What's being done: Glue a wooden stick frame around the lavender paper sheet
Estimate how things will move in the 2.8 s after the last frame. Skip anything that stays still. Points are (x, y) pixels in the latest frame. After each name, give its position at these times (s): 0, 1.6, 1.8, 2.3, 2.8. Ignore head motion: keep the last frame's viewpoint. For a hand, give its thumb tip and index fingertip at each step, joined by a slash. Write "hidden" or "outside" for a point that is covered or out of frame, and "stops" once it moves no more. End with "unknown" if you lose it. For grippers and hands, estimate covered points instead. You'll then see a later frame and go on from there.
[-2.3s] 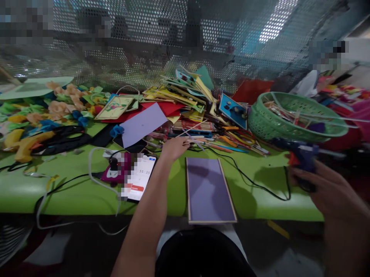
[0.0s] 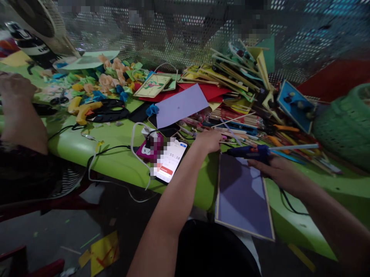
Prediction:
blue hot glue gun: (256, 152) (264, 156) stops
right hand: (246, 160)/(257, 170) (254, 163)/(268, 174) (254, 162)/(267, 173) (253, 162)/(271, 175) (255, 162)/(271, 177)

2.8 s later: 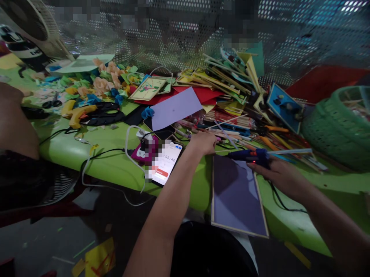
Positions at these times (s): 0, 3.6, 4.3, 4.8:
thin wooden stick: (223, 145) (213, 152) stops
left hand: (212, 151)/(213, 151) (236, 204)/(231, 183) stops

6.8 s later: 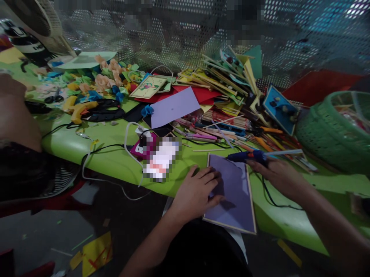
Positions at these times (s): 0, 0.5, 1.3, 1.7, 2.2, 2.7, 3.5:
blue hot glue gun: (253, 157) (257, 158) (258, 159) (256, 159) (257, 159) (257, 160) (263, 160)
left hand: (226, 199)/(224, 181) (238, 199)/(235, 178) (237, 197)/(233, 180) stops
right hand: (248, 162)/(262, 174) (252, 163)/(262, 173) (253, 164)/(264, 174) (249, 165)/(261, 173) (251, 165)/(264, 175) (250, 165)/(262, 174) (255, 165)/(274, 178)

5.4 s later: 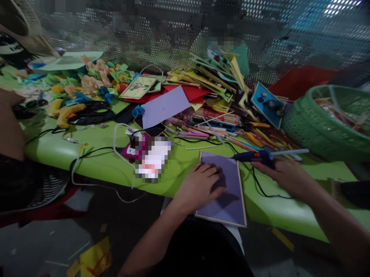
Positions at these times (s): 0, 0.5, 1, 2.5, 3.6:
blue hot glue gun: hidden (266, 159) hidden (252, 155) (259, 158)

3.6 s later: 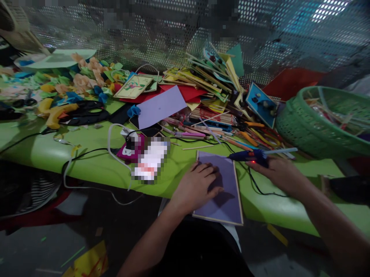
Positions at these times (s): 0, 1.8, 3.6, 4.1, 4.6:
blue hot glue gun: (254, 157) hidden (283, 166) stops
thin wooden stick: (197, 148) hidden (210, 148) (209, 152) (211, 153)
left hand: (223, 190)/(222, 175) (200, 160)/(204, 152) (194, 144)/(196, 145) (194, 147)/(196, 147) (198, 149)/(198, 150)

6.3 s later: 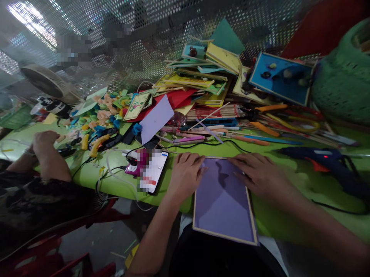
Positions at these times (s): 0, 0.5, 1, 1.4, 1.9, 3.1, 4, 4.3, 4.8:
left hand: (205, 168)/(206, 158) (206, 169)/(206, 158) (196, 158)/(197, 152) (200, 162)/(201, 155) (200, 162)/(201, 155) (196, 159)/(197, 155) (207, 168)/(209, 159) (204, 164)/(206, 157) (200, 162)/(200, 157)

